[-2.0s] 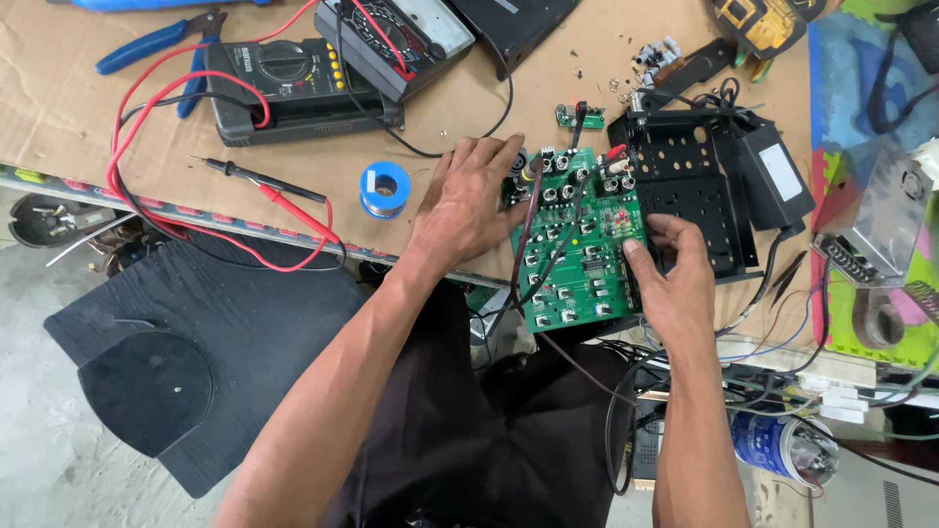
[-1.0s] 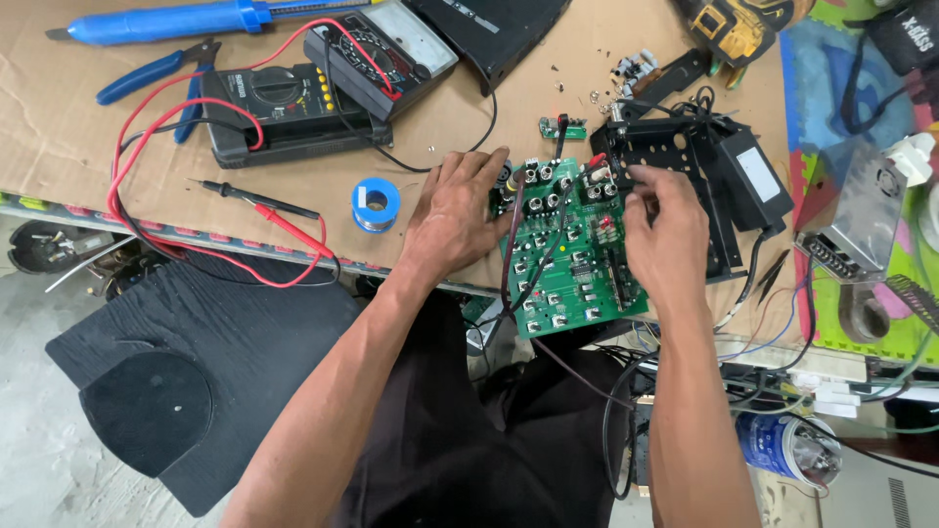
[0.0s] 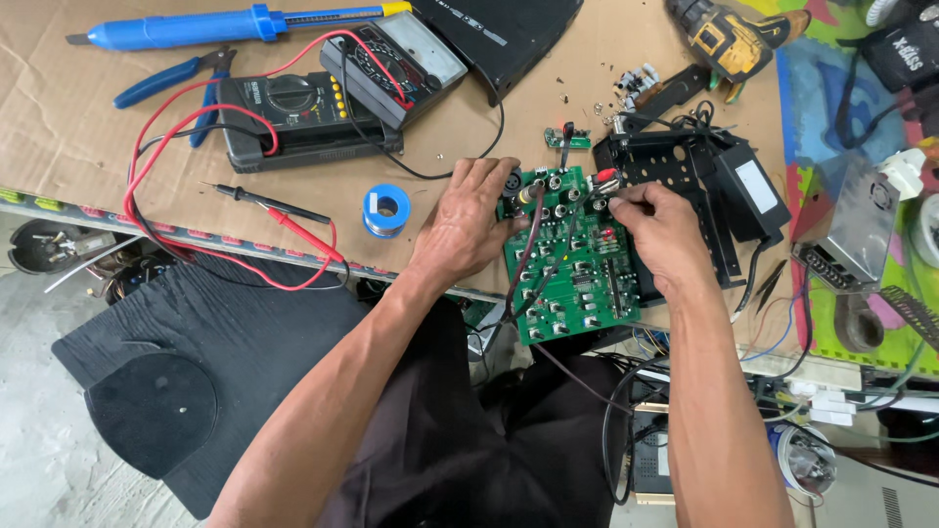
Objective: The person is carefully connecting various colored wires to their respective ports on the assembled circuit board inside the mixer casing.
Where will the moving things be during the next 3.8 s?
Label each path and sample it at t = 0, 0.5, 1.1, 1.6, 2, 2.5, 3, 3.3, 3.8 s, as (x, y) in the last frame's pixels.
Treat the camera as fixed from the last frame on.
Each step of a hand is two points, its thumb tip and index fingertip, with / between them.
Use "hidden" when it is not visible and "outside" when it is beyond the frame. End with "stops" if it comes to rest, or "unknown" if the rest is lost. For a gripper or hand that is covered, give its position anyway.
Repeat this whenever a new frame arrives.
right hand: (612, 201)/(617, 198) (615, 197)/(618, 197) (613, 197)/(610, 177) (607, 182)/(613, 185) (639, 181)/(630, 178) (623, 181)/(617, 176) (613, 185)/(614, 187) (597, 180)/(604, 168) (610, 159)/(623, 165)

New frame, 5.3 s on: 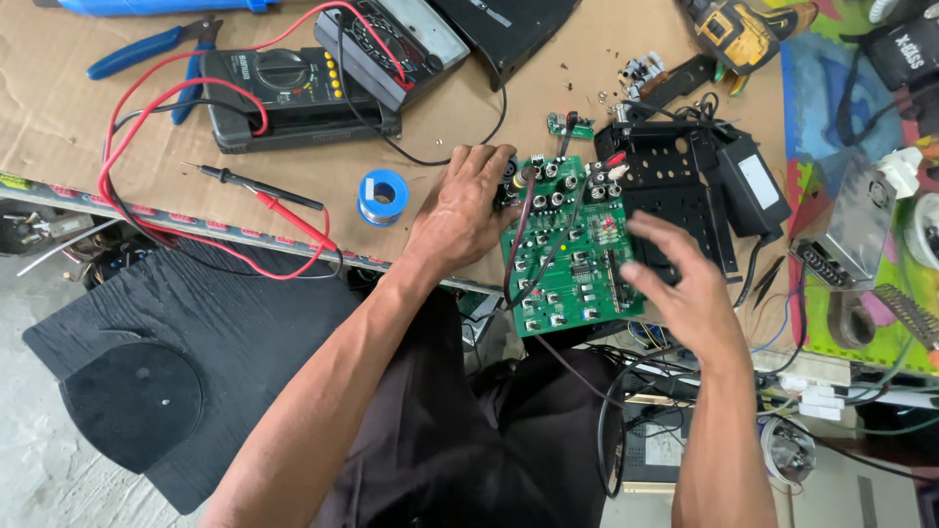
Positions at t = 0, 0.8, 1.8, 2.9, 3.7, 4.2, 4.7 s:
left hand: (520, 217)/(513, 151) (521, 216)/(515, 152) (530, 213)/(516, 147) (464, 431)/(463, 388) (497, 223)/(493, 213) (517, 218)/(499, 206) (506, 221)/(499, 213)
right hand: (623, 260)/(633, 218) (607, 262)/(632, 240) (626, 266)/(625, 258) stops

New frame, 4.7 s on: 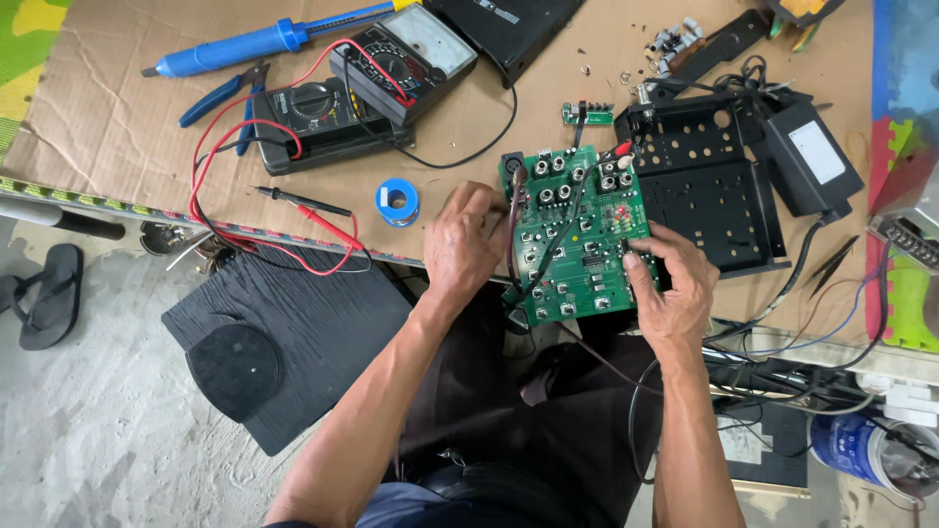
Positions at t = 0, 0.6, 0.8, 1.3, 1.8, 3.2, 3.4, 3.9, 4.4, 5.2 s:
left hand: (512, 216)/(504, 209) (516, 228)/(529, 215) (517, 229)/(529, 215) (509, 219)/(519, 208) (510, 220)/(525, 197) (508, 221)/(526, 198) (510, 219)/(526, 196) (510, 220)/(526, 197) (509, 221)/(527, 199) (562, 281)/(564, 247)

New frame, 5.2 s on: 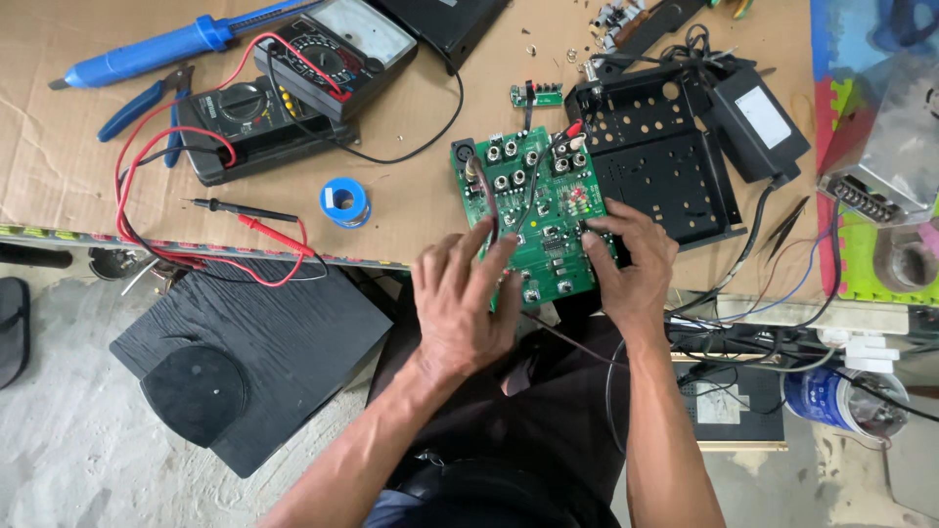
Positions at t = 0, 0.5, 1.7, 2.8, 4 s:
left hand: (518, 271)/(515, 235) (570, 327)/(573, 260) (541, 306)/(570, 255) stops

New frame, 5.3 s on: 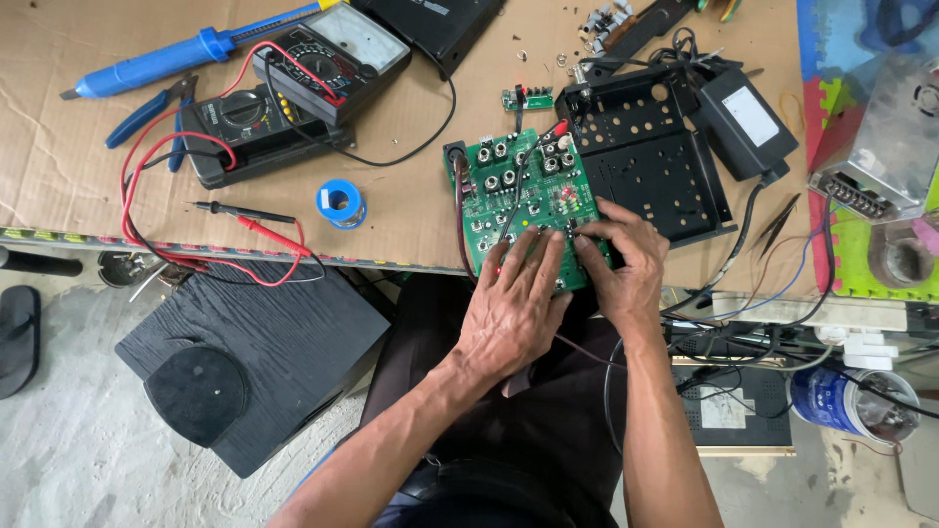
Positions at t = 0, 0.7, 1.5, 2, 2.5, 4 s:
left hand: (568, 295)/(559, 234) (548, 244)/(565, 172) (547, 239)/(563, 172) stops

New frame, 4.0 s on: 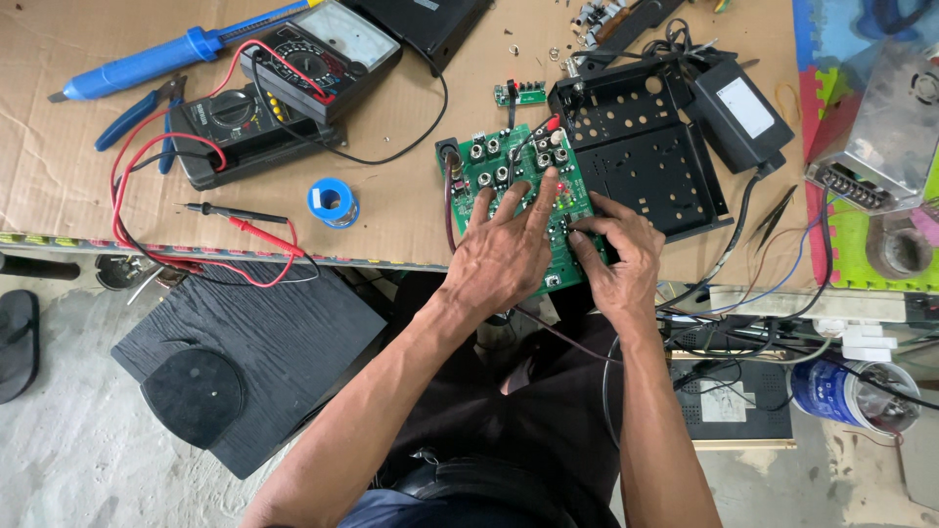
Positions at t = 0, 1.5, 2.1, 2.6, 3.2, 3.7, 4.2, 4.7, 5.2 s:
green mixer circuit board: (518, 213) (518, 218) (518, 215) (530, 216) (574, 196) (619, 169) (652, 157) (643, 122) (632, 121)
left hand: (536, 239)/(550, 171) (471, 190)/(426, 140) (440, 193)/(442, 137) (435, 189)/(451, 144) (454, 180)/(454, 139) (466, 174)/(469, 133) (472, 165)/(474, 122) (489, 162)/(495, 123) (504, 174)/(505, 134)
right hand: (569, 232)/(571, 227) (569, 233)/(572, 228) (541, 304)/(564, 222) (582, 275)/(580, 208) (650, 211)/(666, 171) (711, 206)/(683, 187) (789, 185)/(711, 154) (753, 152)/(718, 113) (726, 139)/(723, 91)

